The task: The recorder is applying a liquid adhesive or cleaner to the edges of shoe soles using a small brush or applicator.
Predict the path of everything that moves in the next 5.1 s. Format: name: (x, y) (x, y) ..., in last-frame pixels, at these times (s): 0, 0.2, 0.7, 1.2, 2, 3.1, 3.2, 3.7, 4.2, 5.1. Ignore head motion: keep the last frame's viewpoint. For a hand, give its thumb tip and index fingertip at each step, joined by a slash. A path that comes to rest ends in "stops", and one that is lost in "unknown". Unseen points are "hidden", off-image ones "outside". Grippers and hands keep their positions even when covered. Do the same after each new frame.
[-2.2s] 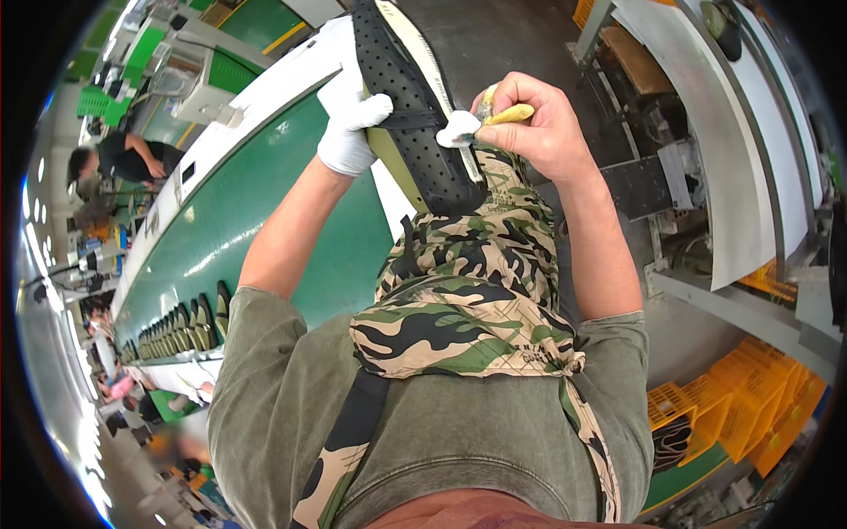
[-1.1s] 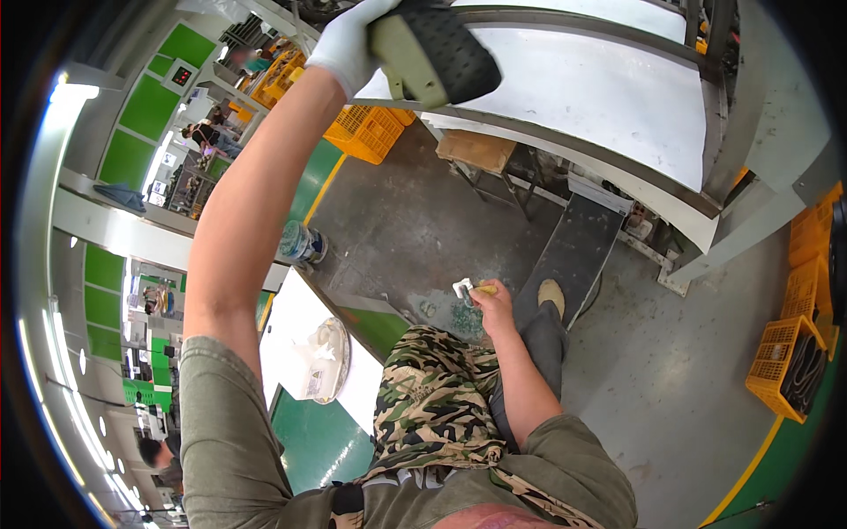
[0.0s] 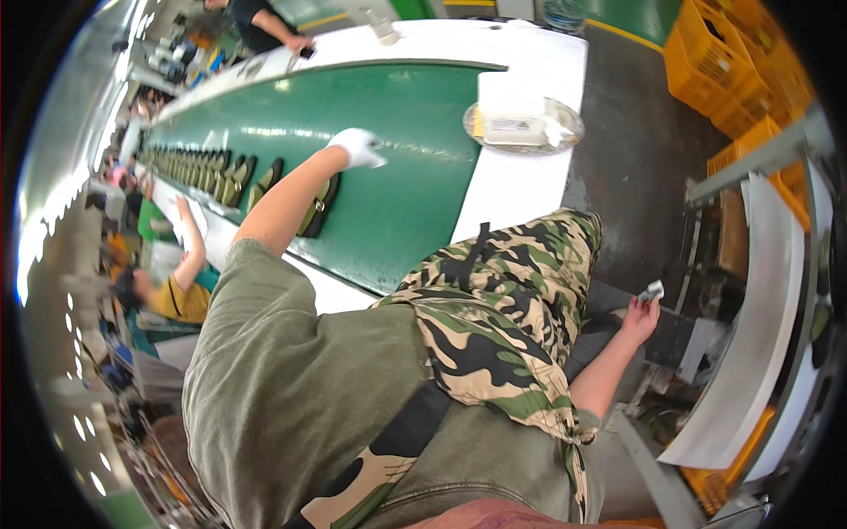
yellow-handled applicator brush: (650, 295) (663, 305) (675, 216) (579, 153) (553, 141) (549, 59) (560, 51) (538, 145) (540, 184) (637, 242)
green and black dotted shoe: (319, 206) (323, 193) (332, 198) (385, 140) (445, 144) (479, 136) (483, 146) (496, 144) (491, 134) (553, 132)
left hand: (381, 164)/(377, 144) (327, 204)/(314, 193) (346, 205)/(327, 206) (378, 149)/(411, 129) (455, 145)/(475, 117) (467, 157)/(506, 142) (465, 159)/(509, 146) (484, 124)/(517, 123) (470, 105)/(496, 106) (534, 107)/(555, 106)
right hand: (657, 300)/(655, 296) (671, 308)/(669, 303) (686, 219)/(685, 213) (579, 149)/(586, 151) (549, 134)/(560, 138) (547, 53)/(567, 55) (557, 49)/(577, 53) (535, 151)/(557, 147) (543, 191)/(562, 181) (643, 244)/(649, 246)

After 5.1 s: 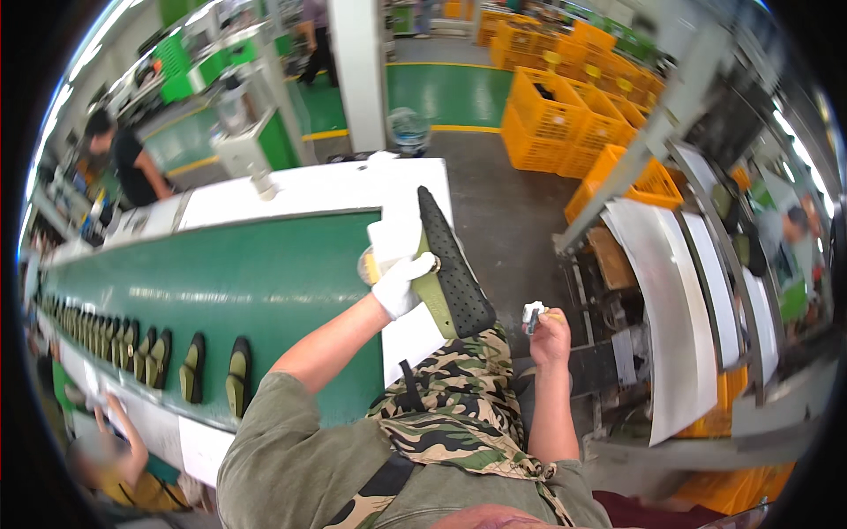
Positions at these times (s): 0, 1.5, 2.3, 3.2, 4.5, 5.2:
yellow-handled applicator brush: (536, 316) (542, 337) (553, 350) (518, 286) (479, 268) (475, 271)
green and black dotted shoe: (450, 271) (769, 304) hidden hidden hidden hidden
green and black dotted shoe: (238, 377) hidden (259, 386) (296, 397) (424, 321) (429, 312)
left hand: (432, 258)/(444, 249) (759, 272)/(769, 238) (277, 368)/(258, 349) (313, 401)/(293, 397) (444, 305)/(455, 278) (424, 282)/(444, 270)
right hand: (541, 315)/(547, 313) (544, 338)/(547, 340) (561, 347)/(558, 348) (529, 283)/(527, 283) (475, 264)/(486, 263) (471, 269)/(479, 269)

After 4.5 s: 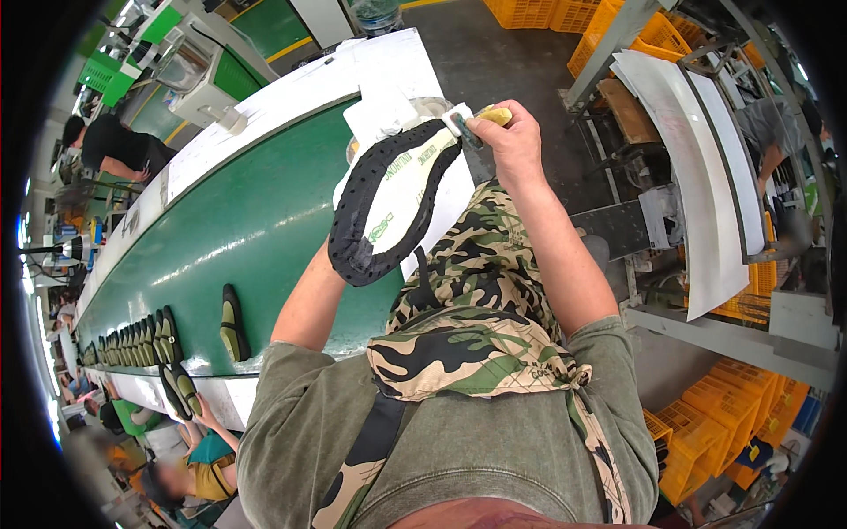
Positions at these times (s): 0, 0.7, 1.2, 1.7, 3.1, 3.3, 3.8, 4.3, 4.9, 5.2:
yellow-handled applicator brush: (476, 124) (471, 128) (455, 110) (477, 80) (510, 202) (520, 208) (558, 186) (603, 195) (588, 217) (587, 215)
green and black dotted shoe: (393, 201) (413, 188) (429, 162) (430, 185) (450, 172) (456, 165) (515, 135) (711, 57) hidden hidden
left hand: (435, 175)/(444, 139) (407, 152)/(432, 133) (446, 210)/(436, 150) (421, 228)/(441, 164) (427, 161)/(453, 135) (438, 155)/(460, 131) (505, 127)/(512, 102) (717, 23)/(711, 18) unknown
right hand: (471, 120)/(484, 117) (466, 126)/(476, 125) (449, 110)/(467, 101) (468, 88)/(493, 85) (506, 205)/(526, 199) (517, 216)/(541, 206) (548, 193)/(564, 183) (602, 195)/(608, 201) (588, 215)/(591, 220) (588, 213)/(591, 218)

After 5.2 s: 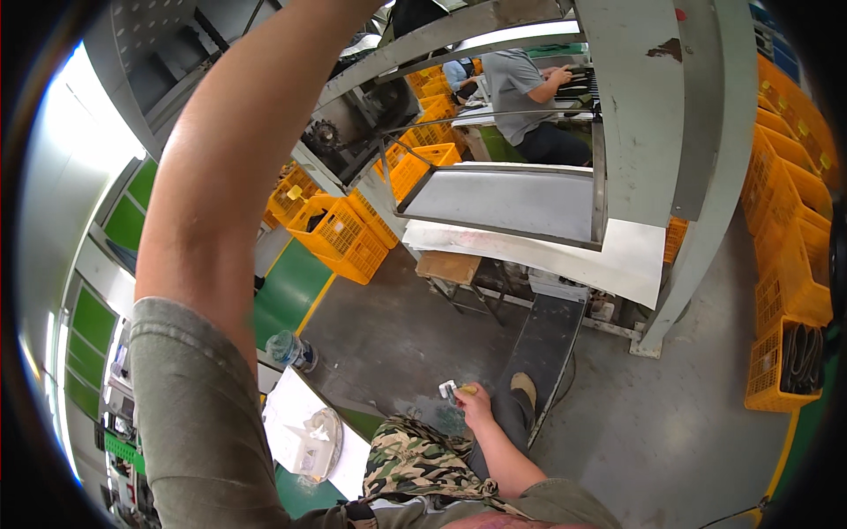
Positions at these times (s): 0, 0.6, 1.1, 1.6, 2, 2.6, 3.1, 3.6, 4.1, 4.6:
left hand: outside outside (322, 498)/(314, 492) outside (375, 523)/(377, 523) (353, 479)/(349, 483) (379, 487)/(361, 483) stops
right hand: (455, 391)/(463, 389) (456, 393)/(464, 389) (464, 374)/(459, 374) (464, 372)/(461, 375) (449, 377)/(449, 377) (460, 385)/(457, 383) stops

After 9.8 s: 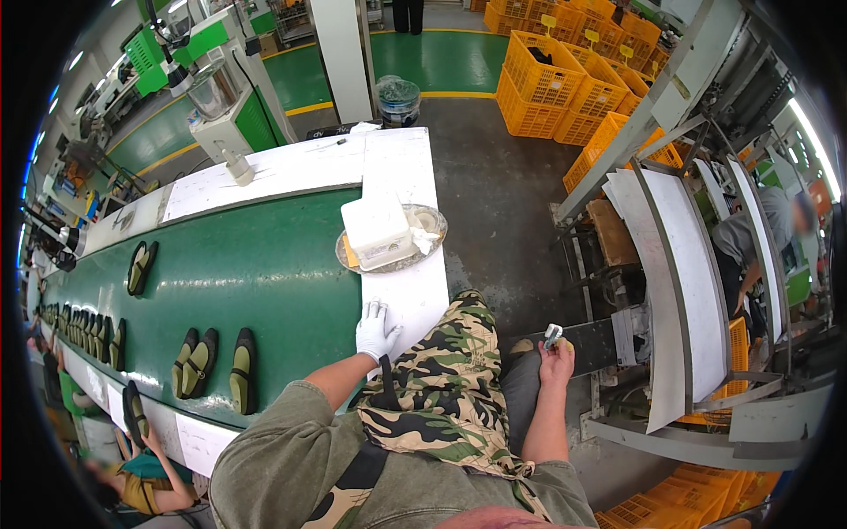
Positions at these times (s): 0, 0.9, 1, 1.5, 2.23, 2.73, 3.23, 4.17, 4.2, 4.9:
yellow-handled applicator brush: (553, 339) (553, 339) (554, 339) (555, 339) (560, 333) (559, 322) (550, 308) (435, 218) (434, 218) (446, 221)
green and black dotted shoe: (244, 372) (244, 372) (244, 372) (244, 372) (244, 372) (251, 368) (262, 369) (301, 325) stops
left hand: (398, 328)/(383, 306) (398, 328)/(383, 306) (398, 328)/(383, 306) (400, 328)/(384, 306) (295, 330)/(277, 311) (276, 373)/(259, 370) (281, 377)/(263, 370) (311, 349)/(295, 333) stops
right hand: (564, 341)/(563, 339) (564, 341)/(564, 340) (565, 341)/(564, 340) (566, 341)/(565, 339) (572, 332)/(569, 329) (570, 320)/(566, 320) (561, 306)/(558, 303) (440, 220)/(441, 217) (440, 221)/(440, 217) (448, 218)/(451, 216)

